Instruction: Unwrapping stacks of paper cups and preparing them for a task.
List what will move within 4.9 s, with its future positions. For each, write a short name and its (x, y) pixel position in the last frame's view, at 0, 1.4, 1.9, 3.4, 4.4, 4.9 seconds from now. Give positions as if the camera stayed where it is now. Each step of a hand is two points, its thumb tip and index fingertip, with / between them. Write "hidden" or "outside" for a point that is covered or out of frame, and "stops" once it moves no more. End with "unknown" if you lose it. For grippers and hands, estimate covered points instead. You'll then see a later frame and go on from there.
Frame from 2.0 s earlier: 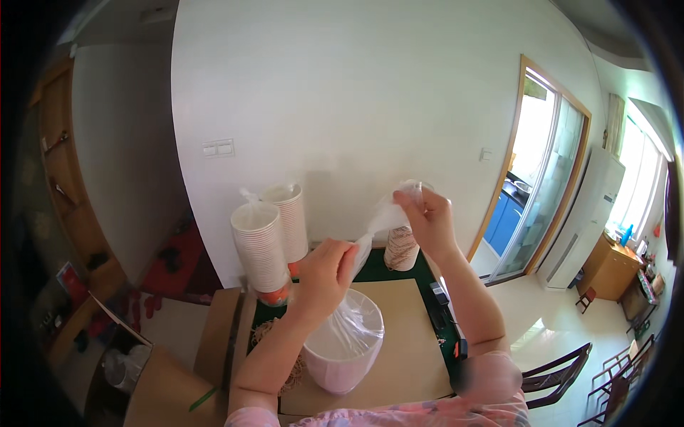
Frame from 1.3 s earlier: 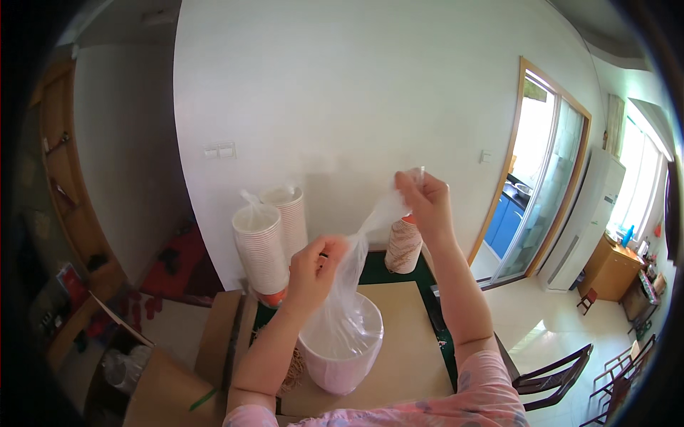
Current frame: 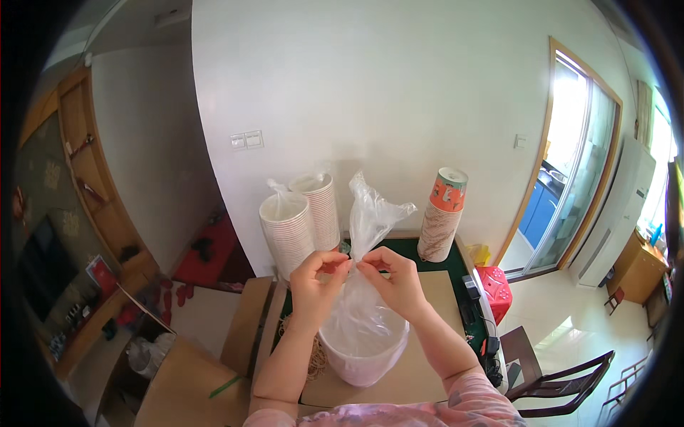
clear plastic bag: (358, 272) (348, 245) (332, 276) (400, 327) hidden hidden
stack of orange paper cups: (363, 342) (363, 342) (361, 335) (379, 349) (374, 349) (372, 353)
left hand: (346, 263)/(343, 260) (275, 216)/(288, 212) (291, 299)/(309, 288) (327, 359)/(327, 346) (324, 363)/(329, 350) (337, 369)/(334, 355)
right hand: (361, 268)/(364, 263) (409, 204)/(403, 206) (415, 288)/(399, 278) (420, 354)/(408, 347) (419, 346)/(416, 336) (396, 376)/(388, 358)

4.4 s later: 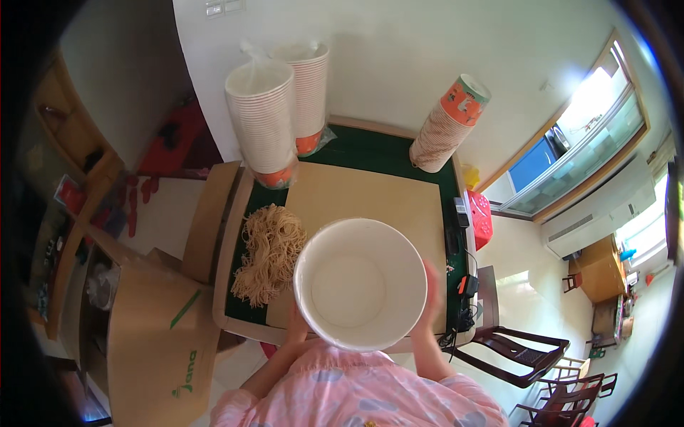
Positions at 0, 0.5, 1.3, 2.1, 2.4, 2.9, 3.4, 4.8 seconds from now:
clear plastic bag: hidden hidden hidden (294, 175) (319, 134) (346, 145) (407, 41) (341, 112)
stack of orange paper cups: (360, 284) (354, 285) (362, 268) (346, 180) (323, 179) (336, 177) stops
left hand: (295, 299)/(302, 278) (310, 302)/(307, 281) (313, 317)/(310, 308) (295, 112)/(275, 117) (363, 117)/(350, 114) (373, 97)/(363, 97) unknown
right hand: (413, 287)/(410, 271) (399, 352)/(392, 327) (373, 336)/(376, 314) (418, 220)/(408, 214) (348, 226)/(336, 231) (353, 218)/(352, 217) (351, 146)/(350, 78) (356, 135)/(353, 115)

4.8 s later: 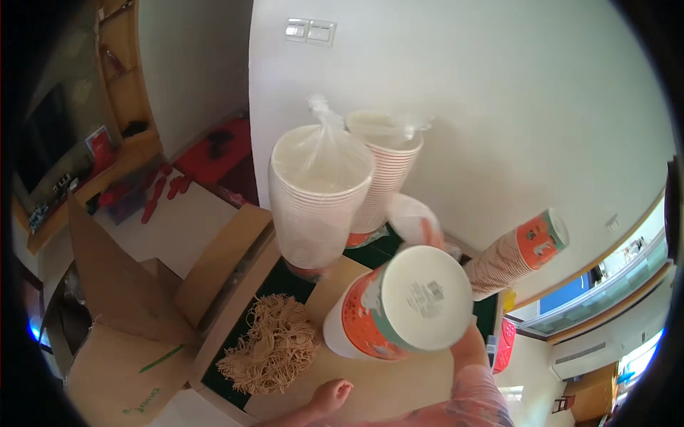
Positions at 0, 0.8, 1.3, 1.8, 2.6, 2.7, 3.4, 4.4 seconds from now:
clear plastic bag: (413, 220) (358, 263) stops
single orange paper cup: hidden hidden (409, 304) (414, 302) (438, 404) (422, 405) (396, 412) (396, 412)
left hand: (352, 389)/(352, 386) (328, 367)/(327, 364) (365, 342)/(361, 341) (374, 322)/(366, 322) (404, 420)/(404, 389) (399, 423)/(402, 395) unknown
right hand: (419, 249)/(424, 226) (417, 270)/(418, 256) (427, 342)/(437, 336) (432, 331)/(439, 328) (466, 402)/(455, 396) (446, 402)/(435, 396) unknown

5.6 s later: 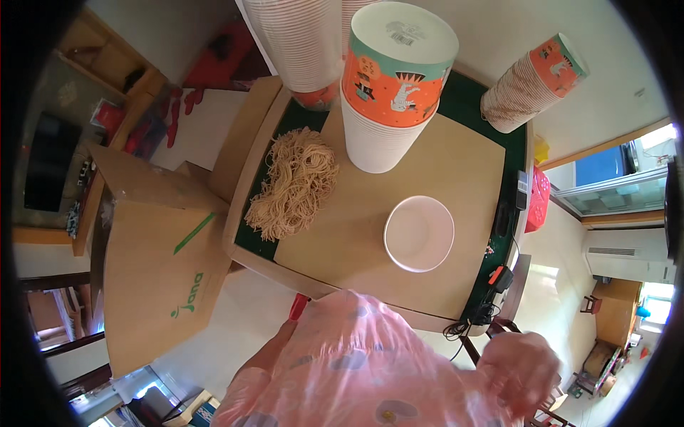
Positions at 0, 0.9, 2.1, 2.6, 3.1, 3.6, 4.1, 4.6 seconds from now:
single orange paper cup: (419, 234) (419, 234) (419, 234) (419, 234) (413, 225) (408, 225) stops
piece of twine: hidden hidden (397, 299) (491, 309) (438, 270) (439, 272) (420, 250) (421, 251)
left hand: (294, 321)/(291, 326) (265, 183)/(264, 180) (389, 301)/(391, 299) (447, 278)/(447, 271) (405, 254)/(409, 243) (405, 253)/(410, 239) (408, 253)/(412, 239) (410, 255)/(415, 240)
right hand: (512, 400)/(496, 401) (419, 363)/(417, 361) (398, 307)/(394, 293) (525, 337)/(526, 338) (423, 257)/(424, 257) (419, 252)/(422, 247) stops

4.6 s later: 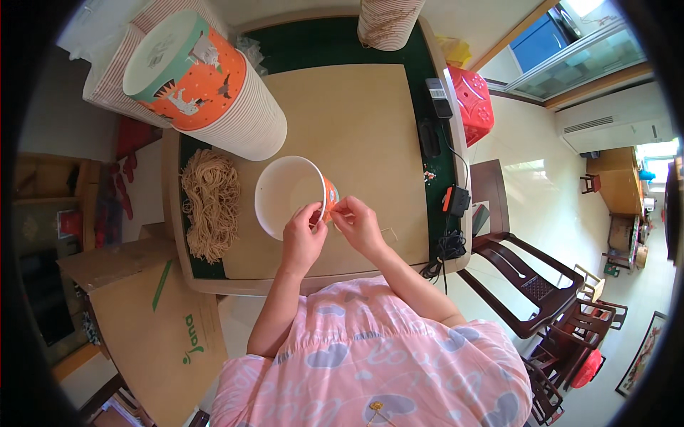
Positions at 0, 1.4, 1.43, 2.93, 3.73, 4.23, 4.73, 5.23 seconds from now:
single orange paper cup: (294, 197) (294, 213) stops
piece of twine: (333, 213) (345, 223) (345, 223) (344, 220) (341, 222) (341, 219) (335, 221) (331, 218)
left hand: (322, 222)/(321, 205) (329, 206)/(328, 208) (329, 207)/(328, 209) (348, 203)/(350, 211) (341, 221)/(339, 220) (343, 221)/(339, 222) (334, 219)/(334, 217) (330, 217)/(329, 215)
right hand: (333, 214)/(335, 209) (353, 213)/(350, 202) (351, 214)/(348, 203) (344, 219)/(344, 215) (350, 210)/(354, 202) (348, 214)/(351, 199) (341, 219)/(340, 198) (340, 213)/(340, 195)

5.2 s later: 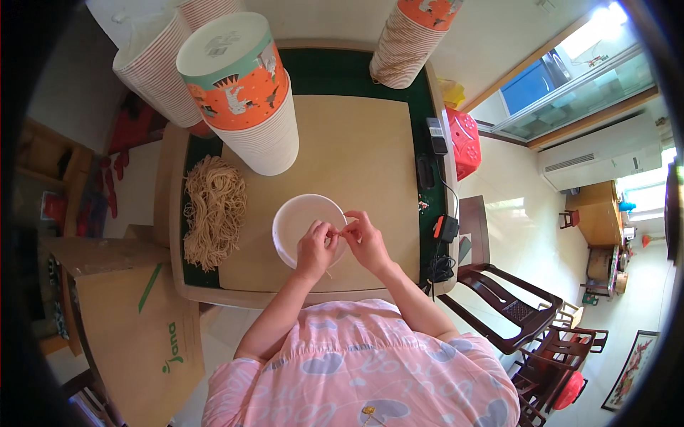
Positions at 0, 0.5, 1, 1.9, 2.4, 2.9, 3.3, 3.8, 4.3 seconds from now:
piece of twine: (337, 236) (340, 237) (338, 237) (338, 237) (337, 237) (336, 238) (335, 238) (343, 248) (361, 249)
left hand: (336, 235)/(335, 232) (339, 238)/(337, 236) (333, 238)/(334, 238) (335, 240)/(332, 237) (332, 240)/(334, 235) (330, 234)/(334, 240) (327, 232)/(328, 237) (337, 243)/(338, 250) (366, 266)/(368, 272)
right hand: (345, 232)/(348, 215) (347, 235)/(352, 216) (346, 237)/(345, 224) (345, 238)/(342, 224) (344, 240)/(344, 237) (345, 239)/(345, 237) (342, 239)/(345, 237) (348, 238)/(349, 235) (354, 232)/(355, 230)

